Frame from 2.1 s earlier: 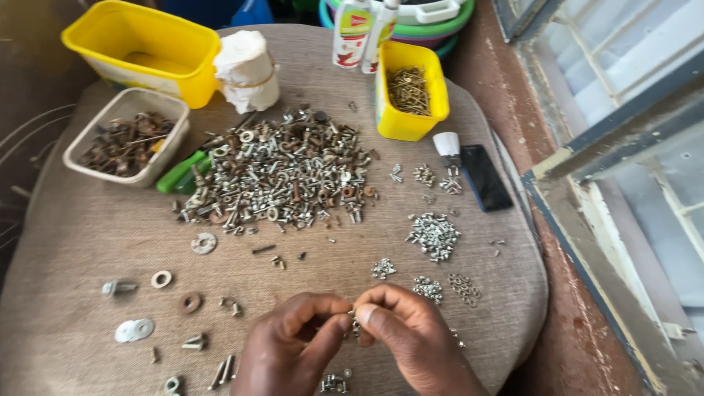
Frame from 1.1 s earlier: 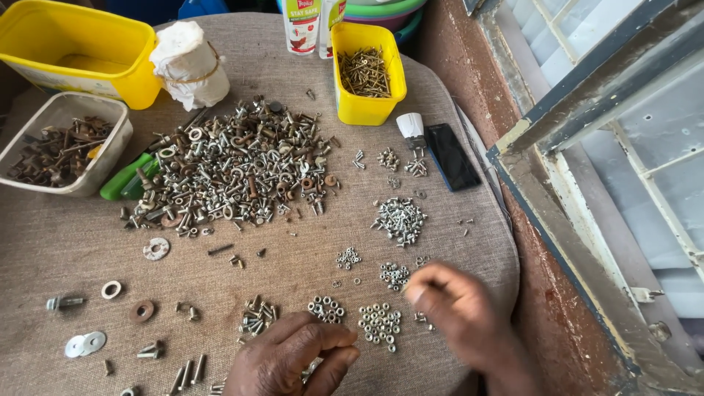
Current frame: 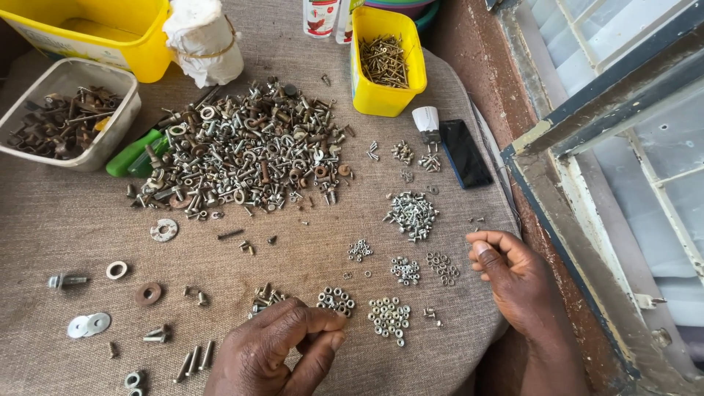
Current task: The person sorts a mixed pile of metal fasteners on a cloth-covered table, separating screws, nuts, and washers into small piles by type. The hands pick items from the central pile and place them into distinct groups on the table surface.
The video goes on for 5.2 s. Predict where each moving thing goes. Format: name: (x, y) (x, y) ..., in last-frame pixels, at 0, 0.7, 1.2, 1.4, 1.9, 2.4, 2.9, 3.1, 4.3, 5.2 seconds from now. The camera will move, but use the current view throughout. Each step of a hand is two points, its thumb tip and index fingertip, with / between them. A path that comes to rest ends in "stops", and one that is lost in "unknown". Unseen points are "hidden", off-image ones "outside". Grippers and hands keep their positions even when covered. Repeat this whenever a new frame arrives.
left hand: (340, 336)/(339, 321) (352, 340)/(352, 328) (302, 322)/(307, 313) (304, 324)/(309, 312) (307, 325)/(309, 313) (284, 309)/(285, 305) (285, 315)/(289, 310) (281, 315)/(286, 310) (283, 328)/(288, 314) unknown
right hand: (480, 249)/(466, 241) (343, 218)/(340, 217) (326, 206)/(333, 226) (329, 204)/(329, 219) (432, 180)/(427, 189) (416, 174)/(413, 178) (325, 218)/(327, 217) (326, 215)/(325, 216) (334, 218)/(331, 210) (345, 215)/(340, 210)

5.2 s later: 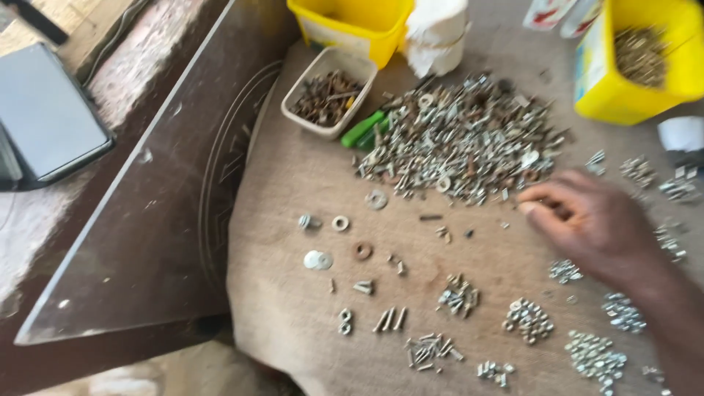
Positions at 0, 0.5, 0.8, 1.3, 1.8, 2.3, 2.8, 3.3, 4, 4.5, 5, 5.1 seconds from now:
right hand: (529, 210)/(521, 202) (638, 227)/(628, 221) (630, 232)/(619, 226) (522, 227)/(514, 217) (468, 231)/(466, 225) (457, 239)/(460, 240) (477, 249)/(489, 250) (573, 231)/(566, 212) (602, 241)/(592, 219) (627, 225)/(623, 196) (491, 193)/(484, 181) (464, 195)/(457, 177)

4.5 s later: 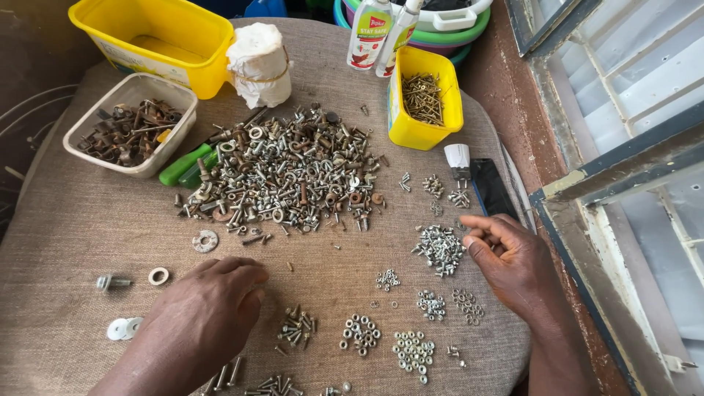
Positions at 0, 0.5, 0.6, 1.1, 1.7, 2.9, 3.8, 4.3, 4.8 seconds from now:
short silver screw: hidden hidden hidden hidden hidden (347, 220) (348, 230) (346, 246) (352, 256)
left hand: (252, 292)/(264, 283) (277, 288)/(268, 303) (277, 290)/(268, 303) (279, 292)/(269, 302) (279, 294)/(270, 303) (272, 290)/(270, 297) (255, 269)/(262, 290) (243, 262)/(258, 276) (248, 261)/(254, 274)
right hand: (465, 242)/(459, 218) (366, 227)/(360, 216) (344, 232)/(336, 215) (342, 241)/(337, 227) (336, 226)/(331, 223) (354, 218)/(344, 230) (352, 227)/(348, 238) (353, 244)/(347, 247) (359, 258)/(352, 247)

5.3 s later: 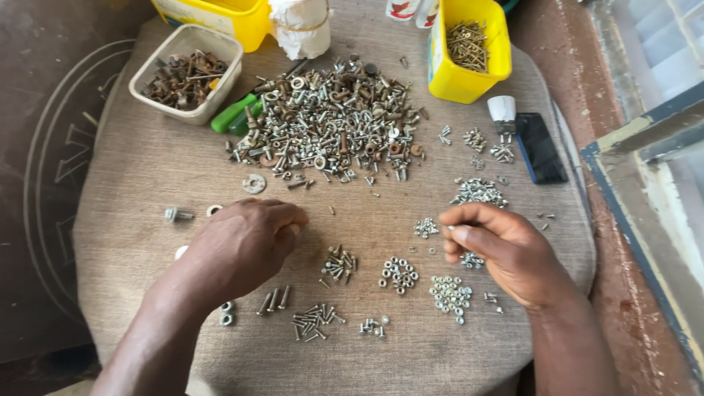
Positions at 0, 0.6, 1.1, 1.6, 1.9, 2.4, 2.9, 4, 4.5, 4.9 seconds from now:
short silver screw: (450, 228) (508, 239) (494, 311) hidden hidden hidden hidden hidden hidden hidden
left hand: (288, 231)/(291, 239) (286, 233)/(298, 229) (284, 237)/(296, 226) (289, 228)/(289, 256) (294, 228)/(307, 235) (293, 236)/(306, 235) (294, 243)/(305, 234) (295, 231)/(308, 230) (288, 239)/(299, 228) (285, 237)/(297, 224)
right hand: (455, 235)/(441, 221) (508, 251)/(502, 237) (503, 314)/(495, 287) (501, 268)/(489, 251) (410, 200)/(403, 194) (385, 194)/(380, 193) (452, 188)/(449, 187) (463, 153)/(460, 151) (474, 174)/(473, 166) (477, 181)/(472, 172)

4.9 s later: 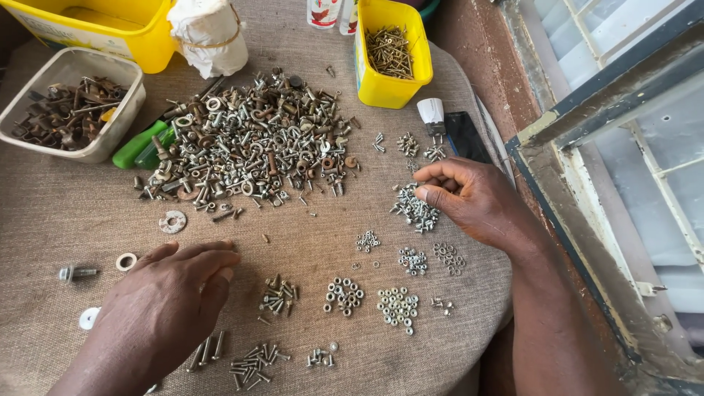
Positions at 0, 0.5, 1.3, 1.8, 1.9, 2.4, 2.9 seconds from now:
left hand: (223, 278)/(236, 259) (223, 277)/(237, 258) (242, 277)/(250, 260) stops
right hand: (419, 193)/(413, 183) (468, 283)/(459, 257) (451, 315)/(440, 294) (466, 317)/(449, 290) (468, 318)/(449, 291) (444, 315)/(436, 292) (454, 305)/(444, 295)

